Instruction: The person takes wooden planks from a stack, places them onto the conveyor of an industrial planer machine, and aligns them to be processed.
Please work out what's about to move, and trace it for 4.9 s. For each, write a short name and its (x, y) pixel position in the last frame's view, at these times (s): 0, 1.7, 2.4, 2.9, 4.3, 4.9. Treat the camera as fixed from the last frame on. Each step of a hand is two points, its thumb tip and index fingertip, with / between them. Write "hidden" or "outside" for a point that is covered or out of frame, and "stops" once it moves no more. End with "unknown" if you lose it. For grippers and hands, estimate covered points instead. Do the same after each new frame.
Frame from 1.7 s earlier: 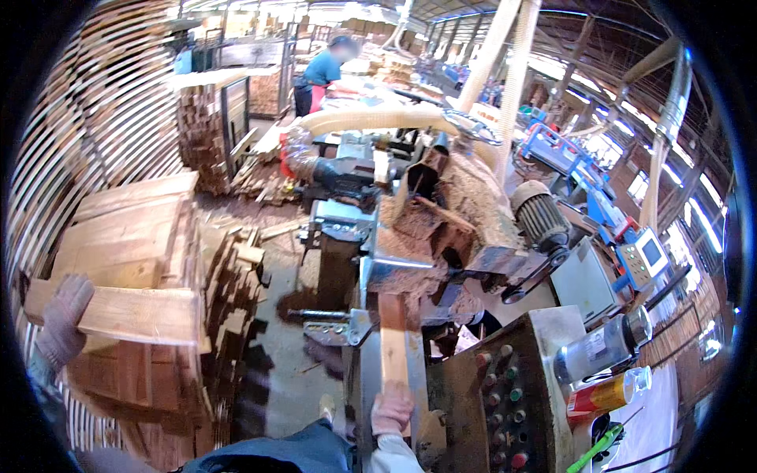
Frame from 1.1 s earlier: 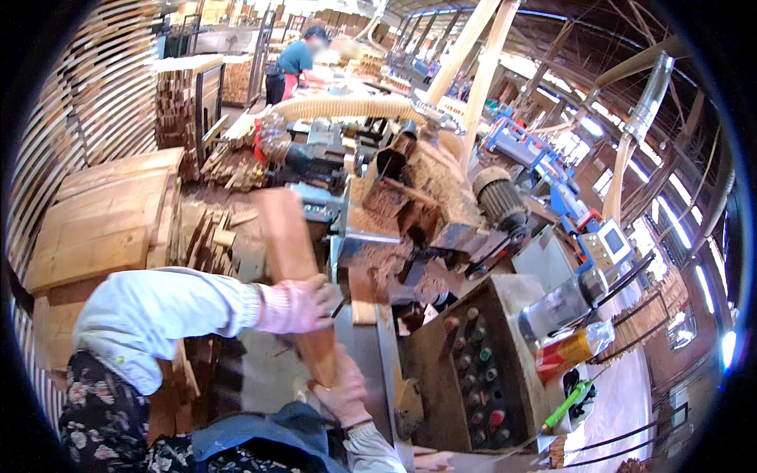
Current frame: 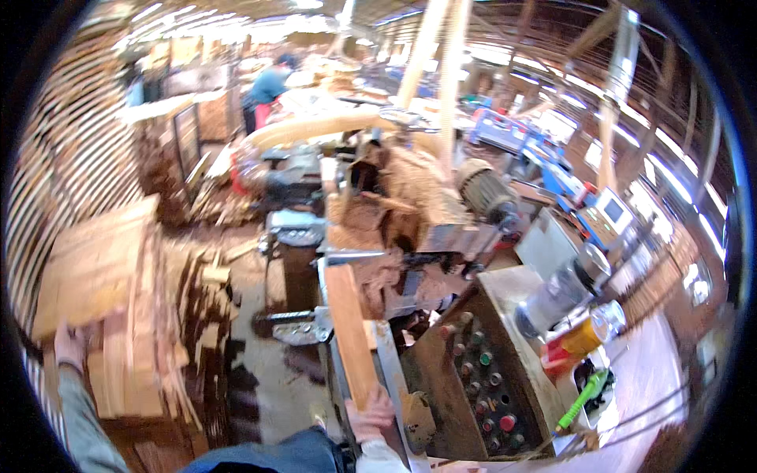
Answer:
pair of wooden planks: (83, 307) (362, 411) (359, 293) (361, 410) hidden hidden
pair of wooden planks: (104, 225) (113, 228) (116, 246) (117, 258) (388, 410) (345, 317)
pair of wooden planks: hidden (124, 327) (124, 327) (124, 327) (124, 327) (74, 270)
left hand: (73, 319)/(73, 314) (107, 212)/(97, 194) (96, 237)/(84, 223) (92, 307)/(87, 251) (146, 308)/(125, 258) (82, 297)/(64, 264)
right hand: (347, 402)/(375, 383) (384, 461)/(393, 464) (348, 363)/(383, 350) (376, 469)/(384, 463) (383, 471)/(411, 459) (360, 384)/(386, 364)

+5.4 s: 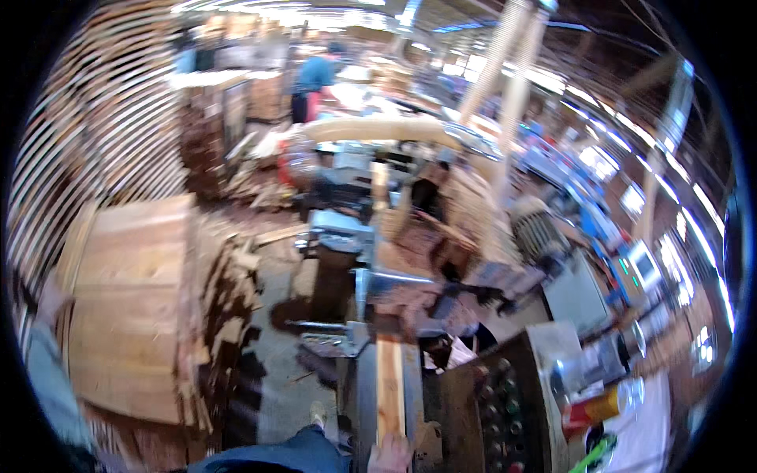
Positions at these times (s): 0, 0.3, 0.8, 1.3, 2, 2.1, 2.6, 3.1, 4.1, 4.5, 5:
pair of wooden planks: (389, 384) (390, 349) (390, 348) hidden hidden hidden hidden hidden hidden hidden hidden
pair of wooden planks: (71, 258) (146, 236) (318, 368) (408, 393) (379, 423) (389, 435) (390, 349) (397, 341) hidden hidden hidden
pair of wooden planks: (124, 388) (124, 388) (124, 388) (124, 388) (109, 372) (105, 364) (107, 327) (270, 320) (377, 342) (385, 423) (395, 356)
pair of wooden planks: (128, 302) (128, 302) (128, 302) (128, 302) (128, 302) (128, 302) (128, 302) (128, 302) (100, 275) (126, 262) (174, 273)
left hand: (76, 287)/(66, 252) (114, 277)/(111, 229) (309, 394)/(347, 378) (62, 341)/(60, 325) (67, 365)/(74, 358) (58, 357)/(64, 350) (73, 333)/(71, 323) (284, 373)/(275, 347) (78, 278)/(82, 279) (91, 257)/(99, 255) (152, 272)/(156, 265)
right hand: (372, 445)/(388, 431) (362, 374)/(374, 362) (340, 445)/(363, 420) (377, 455)/(406, 449) outside/(394, 465) outside/(394, 471) (360, 374)/(371, 363) (320, 430)/(341, 396) (366, 410)/(401, 400) outside/(394, 469) (355, 372)/(370, 350)

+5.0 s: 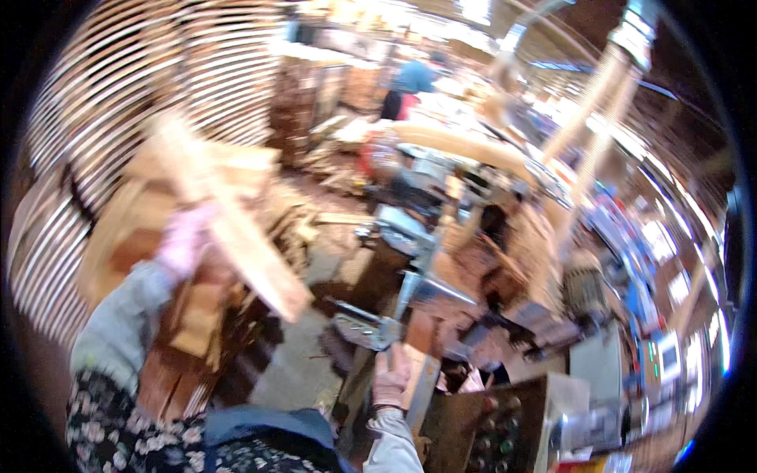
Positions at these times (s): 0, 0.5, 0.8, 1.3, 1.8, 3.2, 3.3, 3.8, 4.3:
pair of wooden planks: (227, 215) (383, 355) (383, 427) (422, 328) (371, 421) hidden hidden hidden hidden
pair of wooden planks: (234, 166) (234, 166) (198, 164) (200, 167) (186, 203) (416, 388) (420, 348) (386, 393) (408, 339)
pair of wooden planks: (203, 310) (203, 310) (203, 310) (203, 310) (203, 310) (200, 213) (189, 217) (117, 197) (128, 229)
left hand: (206, 207)/(211, 203) (333, 250)/(334, 228) (233, 155)/(230, 135) (194, 179)/(199, 145) (146, 231)/(162, 171) (206, 255)/(194, 207) (197, 252)/(181, 212) (120, 229)/(105, 193) (141, 215)/(140, 211)
right hand: (370, 360)/(392, 344) (339, 437)/(380, 426) outside (378, 383)/(414, 388) outside/(361, 470) (369, 437)/(404, 443) (380, 405)/(414, 410) (361, 425)/(393, 417) (341, 350)/(366, 338)

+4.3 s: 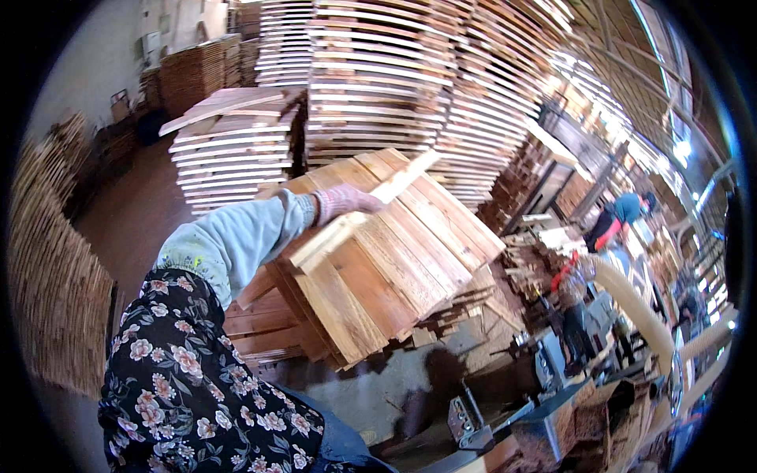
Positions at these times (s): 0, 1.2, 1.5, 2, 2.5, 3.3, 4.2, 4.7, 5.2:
pair of wooden planks: (361, 213) outside (511, 463) outside (481, 468) hidden hidden hidden hidden
pair of wooden planks: (331, 305) (311, 279) (312, 279) (317, 261) (368, 276) outside outside (481, 468) (508, 455)
pair of wooden planks: (396, 254) (396, 254) (396, 254) (396, 254) (396, 254) (396, 254) (401, 223) (421, 268) (462, 442)
left hand: (379, 210)/(374, 204) (284, 246)/(274, 237) (288, 233)/(285, 230) (287, 212)/(289, 213) (343, 222)/(340, 215) (387, 267)/(385, 246) (384, 198)/(389, 202) (418, 240)/(419, 239) (479, 404)/(487, 388)
right hand: (435, 429)/(460, 434) (422, 444)/(454, 455) outside outside (445, 470)/(463, 471) outside outside (431, 467)/(456, 469) outside

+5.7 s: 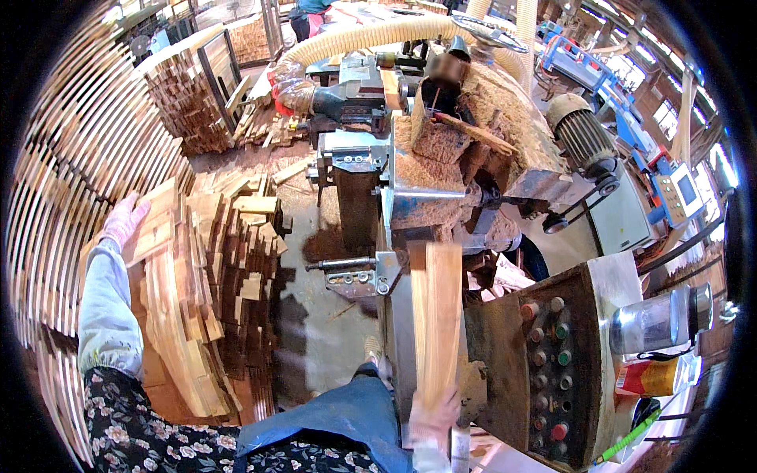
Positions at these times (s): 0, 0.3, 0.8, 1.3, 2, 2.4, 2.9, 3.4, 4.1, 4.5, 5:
pair of wooden planks: (436, 325) (428, 244) (420, 355) (429, 278) hidden hidden hidden hidden hidden hidden hidden
pair of wooden planks: (142, 225) (147, 234) (150, 241) (177, 205) (437, 375) (449, 262) (569, 338) outside hidden hidden hidden
pair of wooden planks: (177, 319) (177, 319) (177, 319) (177, 319) (177, 319) (150, 295) (93, 309) (98, 313) (394, 343) (453, 325) (417, 281)
pair of wooden planks: hidden hidden hidden hidden hidden (185, 405) (185, 405) (185, 405) (185, 405) (185, 405) (158, 391)
left hand: (148, 203)/(137, 192) (141, 238)/(126, 222) (130, 296)/(113, 252) (186, 252)/(179, 198) (210, 298)/(181, 254) (160, 309)/(130, 287) (109, 328)/(95, 310) (106, 310)/(100, 292) (273, 346)/(245, 288) (125, 380)/(123, 376) (108, 375)/(111, 375)
right hand: (417, 395)/(457, 384) (411, 323)/(447, 309) (413, 415)/(428, 405) (390, 302)/(397, 286) (417, 439)/(444, 428) (433, 326)/(460, 316) (459, 421)/(505, 429) (493, 457)/(513, 465) (382, 425)/(417, 403) (416, 393)/(449, 382) (401, 360)/(436, 343)

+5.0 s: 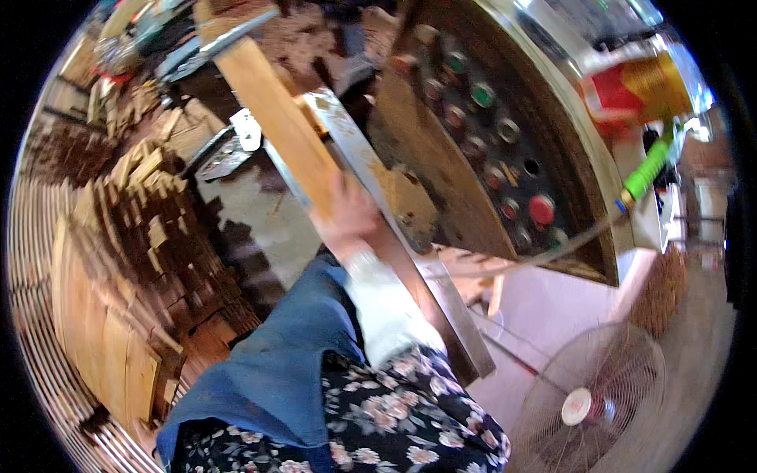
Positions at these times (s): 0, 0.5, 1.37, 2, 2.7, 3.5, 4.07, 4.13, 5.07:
pair of wooden planks: (279, 121) (337, 158) hidden hidden hidden hidden hidden hidden hidden
pair of wooden planks: (136, 390) (120, 407) (111, 260) (401, 203) (263, 197) (352, 119) (561, 276) (554, 270) hidden
pair of wooden planks: (111, 344) (111, 344) (111, 344) (111, 344) (111, 344) (103, 326) (100, 317) (97, 310) (158, 255)
left hand: (133, 417)/(136, 416) (151, 429)/(144, 422) (108, 298)/(110, 289) (290, 287)/(281, 267) (256, 206)/(269, 201) (148, 312)/(149, 295) (113, 367)/(97, 360) (107, 366)/(94, 360) (191, 256)/(193, 237)
right hand: (319, 214)/(347, 176) (360, 231)/(362, 204) (206, 305)/(144, 262) (390, 304)/(418, 266) (387, 282)/(386, 263) (332, 299)/(370, 266) (528, 304)/(557, 323) (510, 293)/(542, 308) (281, 292)/(268, 239)

